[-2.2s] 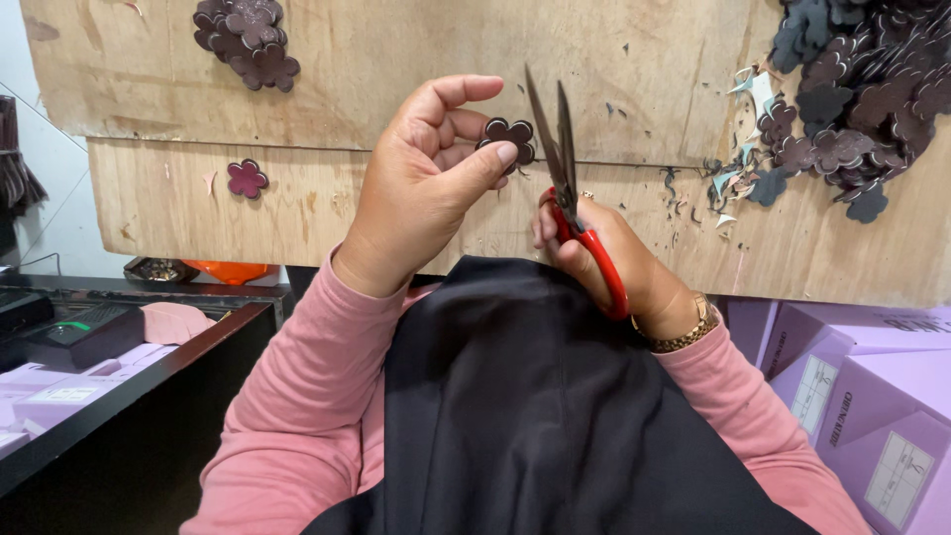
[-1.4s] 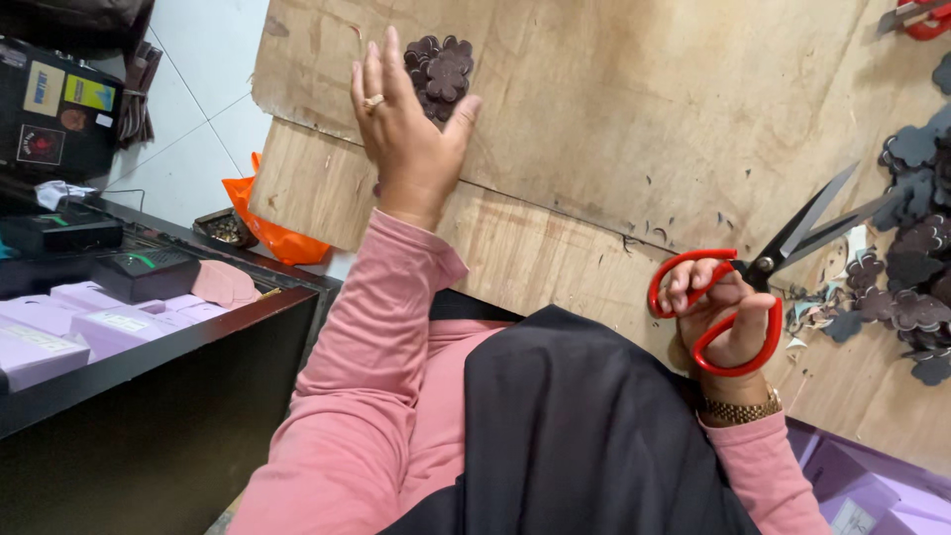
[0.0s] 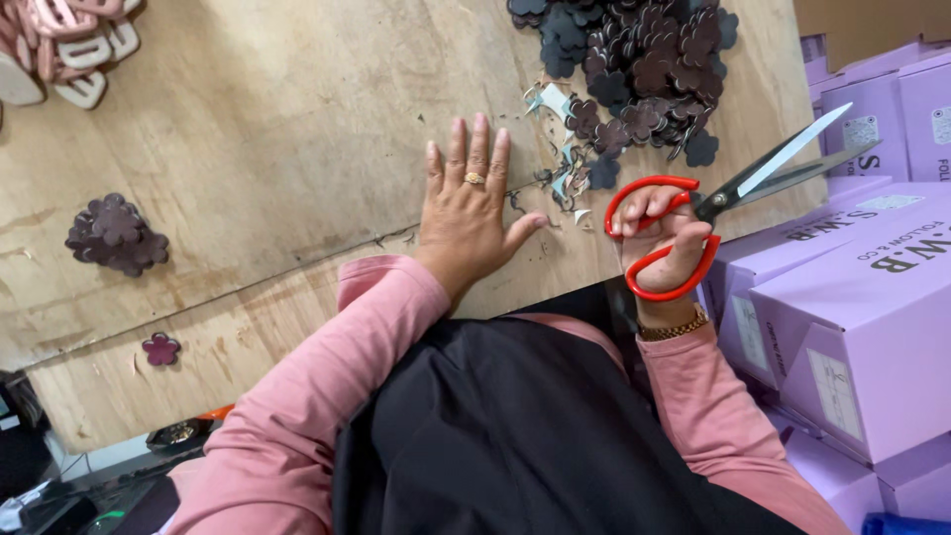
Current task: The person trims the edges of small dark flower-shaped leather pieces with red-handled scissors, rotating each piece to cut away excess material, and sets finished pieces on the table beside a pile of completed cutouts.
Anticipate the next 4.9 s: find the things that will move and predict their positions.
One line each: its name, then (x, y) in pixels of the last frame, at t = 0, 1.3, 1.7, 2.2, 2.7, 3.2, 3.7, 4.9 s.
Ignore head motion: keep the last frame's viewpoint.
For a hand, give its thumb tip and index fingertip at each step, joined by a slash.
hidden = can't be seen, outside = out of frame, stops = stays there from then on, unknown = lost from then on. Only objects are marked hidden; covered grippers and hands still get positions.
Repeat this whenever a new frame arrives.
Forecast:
red-handled scissors: (713, 205) (699, 189) (695, 174) (701, 163) (641, 156) (637, 120) (552, 105) (569, 145)
dark brown leather flower: (611, 137) (566, 106) (451, 91) (459, 103) (518, 133) (457, 115) (434, 174) (443, 200)
left hand: (551, 217)/(501, 124) (579, 95)/(562, 86) (462, 65)/(461, 42) (470, 55)/(477, 44) (526, 96)/(528, 89) (462, 102)/(465, 91) (449, 179)/(438, 137) (456, 233)/(452, 203)
right hand: (723, 213)/(652, 189) (708, 173)/(648, 161) (705, 137)/(648, 134) (692, 105)/(653, 121) (550, 139)/(584, 134) (570, 118)/(601, 117) (495, 158)/(517, 151) (493, 188)/(523, 169)

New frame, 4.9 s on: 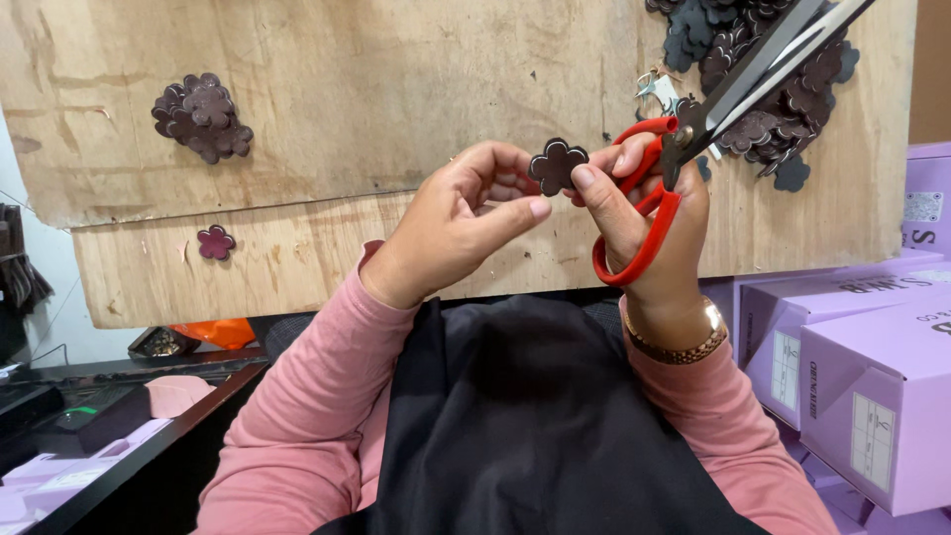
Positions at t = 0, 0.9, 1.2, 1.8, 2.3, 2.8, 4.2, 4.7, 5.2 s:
red-handled scissors: (676, 149) (634, 164) (563, 191) (536, 221) (527, 217) (525, 210) stops
dark brown leather flower: (559, 166) (515, 151) (487, 133) (508, 142) (506, 142) (509, 137) (505, 134) stops
left hand: (538, 208)/(538, 178) (505, 168)/(502, 158) (473, 142)/(476, 126) (493, 157)/(485, 138) (498, 155)/(485, 125) (501, 151)/(483, 124) (496, 150)/(479, 129) stops
right hand: (584, 173)/(621, 162) (553, 194)/(575, 186) (513, 240)/(530, 217) (502, 266)/(497, 212) (501, 248)/(490, 222) (500, 236)/(487, 213) (516, 225)/(499, 233) (513, 227)/(500, 234) (509, 228)/(501, 237)

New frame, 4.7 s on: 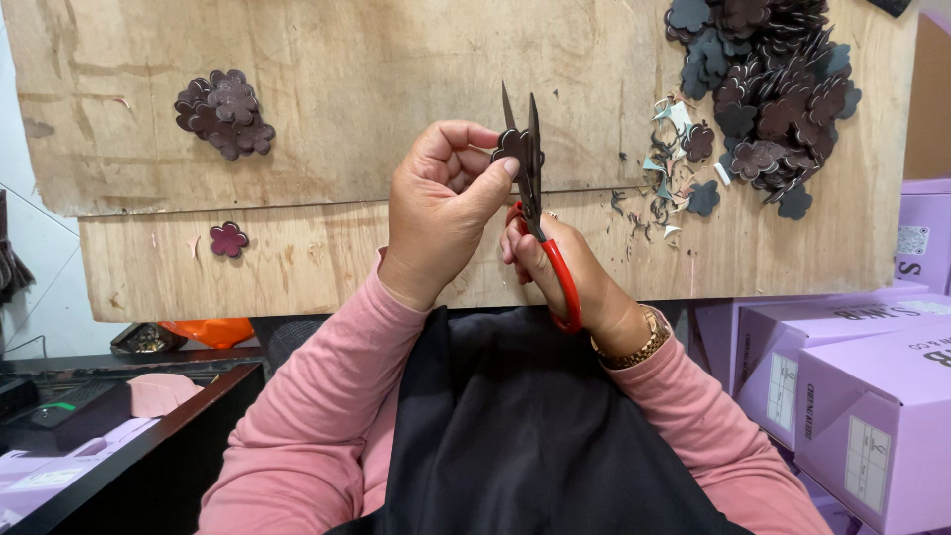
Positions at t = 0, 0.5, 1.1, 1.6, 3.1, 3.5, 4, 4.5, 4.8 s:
left hand: (508, 165)/(495, 140) (506, 166)/(493, 141) (510, 166)/(500, 144) (518, 169)/(517, 173) (500, 177)/(499, 183) (502, 171)/(501, 181) (504, 174)/(508, 181) (506, 179)/(509, 182) (498, 169)/(502, 167)
right hand: (525, 240)/(508, 246) (521, 241)/(509, 249) (526, 241)/(513, 251) (534, 236)/(518, 249) (531, 258)/(515, 254) (542, 253)/(524, 265) (535, 252)/(521, 263) (535, 249)/(523, 262) (530, 262)/(517, 262)

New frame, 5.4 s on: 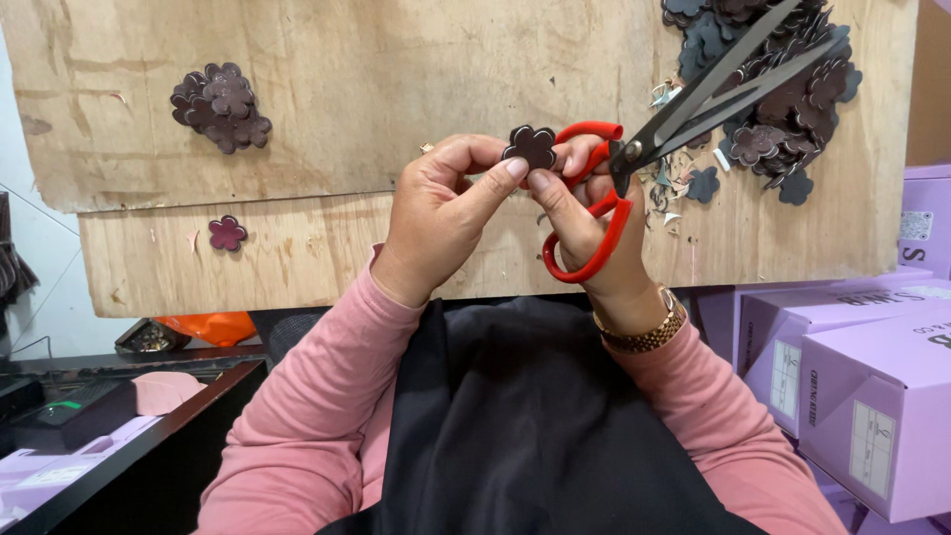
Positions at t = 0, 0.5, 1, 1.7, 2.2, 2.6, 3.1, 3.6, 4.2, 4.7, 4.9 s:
red-handled scissors: (627, 156) (618, 166) (618, 175) (541, 214) (540, 215) (538, 215) (537, 214) (561, 191) (635, 172) stops
dark brown leather flower: (530, 149) (521, 165) (509, 145) (520, 146) (520, 152) (519, 153) (518, 153) (513, 145) (532, 175) (528, 175) (519, 164)
left hand: (517, 164)/(525, 163) (515, 171)/(521, 180) (502, 159)/(514, 156) (511, 164)/(508, 147) (515, 171)/(509, 155) (511, 170)/(506, 155) (511, 170)/(506, 156) (503, 162)/(498, 150) (521, 180)/(530, 178) (520, 180)/(527, 181) (509, 170)/(519, 171)
right hand: (541, 178)/(570, 167) (538, 193)/(567, 189) (542, 202)/(566, 198) (498, 255)/(515, 232) (508, 247)/(511, 242) (527, 237)/(522, 250) (523, 233)/(521, 244) (563, 218)/(525, 221) (553, 199)/(579, 184) stops

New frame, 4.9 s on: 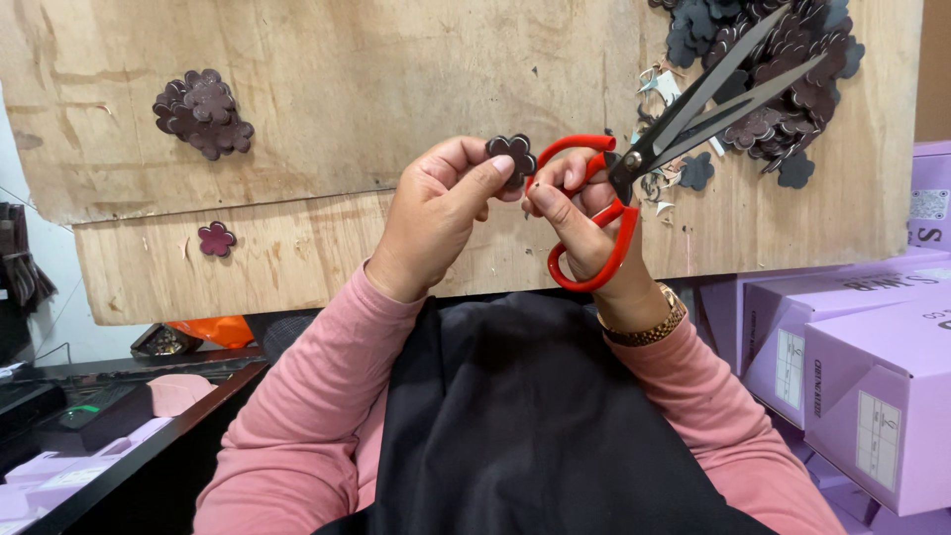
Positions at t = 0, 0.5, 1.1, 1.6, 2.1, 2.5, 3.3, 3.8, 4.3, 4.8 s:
red-handled scissors: (626, 165) (584, 178) (537, 211) (532, 212) (529, 209) stops
dark brown leather flower: (511, 156) (499, 147) (510, 138) (508, 142) (510, 132) (504, 129) (502, 134) (497, 139) stops
left hand: (501, 162)/(511, 163) (492, 158)/(497, 144) (504, 153)/(497, 127) (504, 156)/(471, 152) (505, 157)/(506, 139) (501, 156)/(502, 140) (493, 156)/(494, 136) (493, 159)/(495, 144) (490, 160)/(491, 145) (483, 159)/(464, 137)
right hand: (543, 191)/(570, 180) (527, 218)/(542, 204) (504, 247)/(503, 224) (505, 234)/(493, 221) (511, 233)/(493, 221) (507, 226)/(496, 228) (513, 232)/(500, 230) (508, 237)/(503, 236) stops

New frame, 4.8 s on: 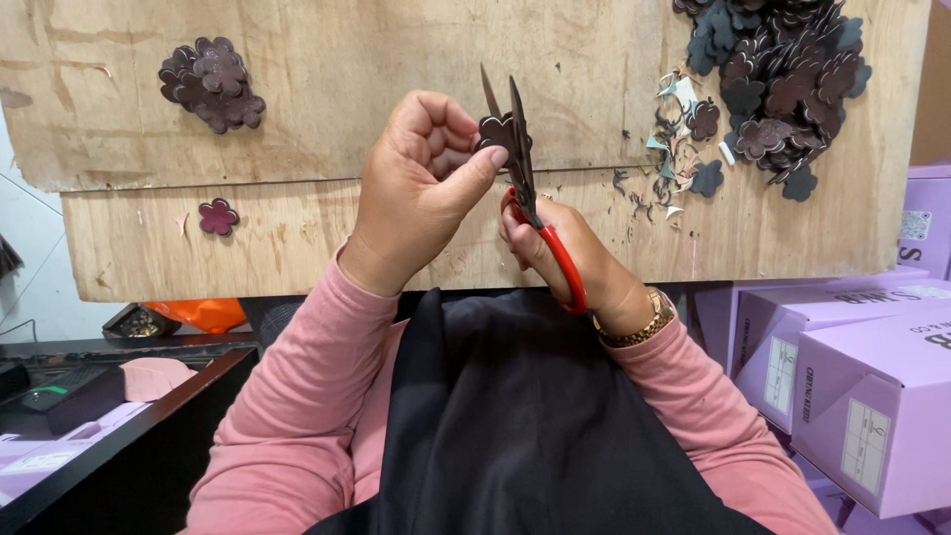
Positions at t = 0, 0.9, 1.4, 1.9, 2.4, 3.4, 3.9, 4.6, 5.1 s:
red-handled scissors: (528, 207) (532, 205) (524, 214) (526, 214) (524, 214) (523, 212) (524, 210) (603, 114) (608, 102)
dark brown leather flower: (504, 138) (512, 135) (500, 126) (501, 143) (501, 151) (501, 150) (499, 135) (502, 123) (470, 101)
left hand: (495, 153)/(476, 130) (501, 154)/(505, 161) (485, 146)/(486, 160) (487, 160)/(483, 168) (488, 165)/(483, 170) (486, 165)/(476, 173) (484, 151)/(488, 156) (491, 147)/(489, 135) (454, 119)/(465, 116)
right hand: (514, 228)/(511, 237) (524, 226)/(506, 229) (519, 248)/(504, 244) (518, 254)/(512, 249) (508, 259)/(512, 250) (524, 250)/(521, 257) (522, 255)/(510, 246) (510, 149)/(545, 136) (518, 135)/(546, 129)

